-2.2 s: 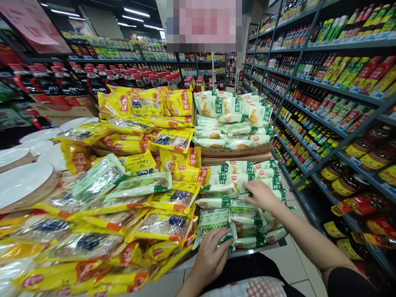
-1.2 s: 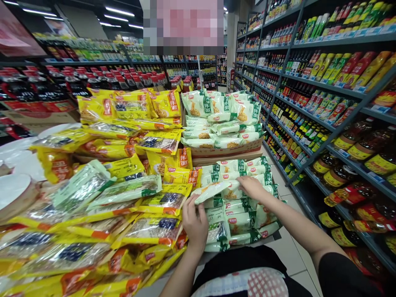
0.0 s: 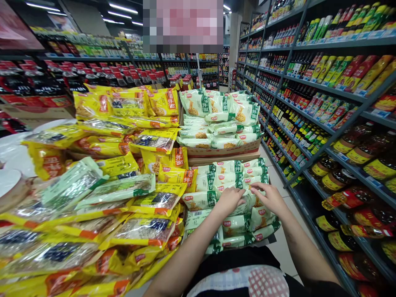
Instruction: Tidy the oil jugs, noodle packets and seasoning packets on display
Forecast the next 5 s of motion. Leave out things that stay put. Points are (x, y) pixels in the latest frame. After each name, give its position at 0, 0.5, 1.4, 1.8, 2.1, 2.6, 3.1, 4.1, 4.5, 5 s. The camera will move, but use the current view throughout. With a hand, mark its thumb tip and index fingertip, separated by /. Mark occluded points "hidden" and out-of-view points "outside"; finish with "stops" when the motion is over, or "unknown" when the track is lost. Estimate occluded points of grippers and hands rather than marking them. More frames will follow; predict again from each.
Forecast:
pale green noodle packet: (238, 202) (244, 197) (233, 201) (237, 202) (237, 200) (232, 204) stops
pale green noodle packet: (199, 223) (199, 223) (199, 223) (199, 223) (199, 223) (199, 223) (199, 223) (194, 216) (192, 220) (201, 222)
left hand: (242, 202)/(241, 196) (244, 222)/(252, 217) (228, 201)/(230, 191) (234, 204)/(236, 193) (238, 209)/(237, 190) (209, 209)/(206, 192) (218, 212)/(205, 198) (189, 244)/(201, 227) (190, 239)/(195, 229) (205, 250)/(208, 239)
right hand: (252, 188)/(249, 188) (255, 198)/(252, 197) (263, 198)/(273, 179) (251, 200)/(251, 191) (250, 195)/(249, 192) (237, 186)/(229, 184) (206, 186)/(215, 184) (212, 246)/(199, 227) (206, 191)/(207, 191) (212, 196)/(210, 193)

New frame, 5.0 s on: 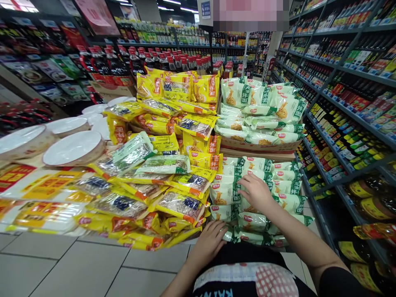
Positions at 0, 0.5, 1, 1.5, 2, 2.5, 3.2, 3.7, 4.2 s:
pale green noodle packet: (227, 235) (231, 231) (229, 224) (228, 233) (225, 229) (228, 227) (227, 227) (222, 228) (224, 231)
left hand: (224, 239)/(228, 230) (221, 229)/(228, 225) (220, 223)/(225, 213) (224, 235)/(229, 229) (218, 223)/(225, 216) (226, 225)/(231, 222) (220, 230)/(230, 225) (243, 242)/(248, 241) (248, 243)/(252, 242)
right hand: (240, 192)/(238, 188) (250, 242)/(244, 231) (253, 236)/(252, 239) (257, 238)/(250, 234) (256, 239)/(248, 238) (256, 238)/(247, 234) (264, 230)/(260, 225) (289, 222)/(286, 216) (294, 220)/(289, 213)

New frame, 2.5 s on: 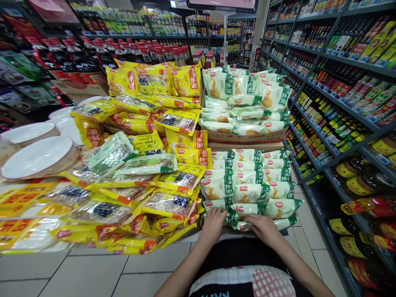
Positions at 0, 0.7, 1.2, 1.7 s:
pale green noodle packet: (246, 225) (247, 228) (252, 227) (255, 228)
left hand: (221, 217)/(226, 213) (215, 222)/(225, 216) (238, 231)/(243, 229) (243, 231)/(247, 229)
right hand: (250, 225)/(242, 223) (257, 216)/(253, 213) (280, 206)/(277, 201) (285, 203)/(280, 198)

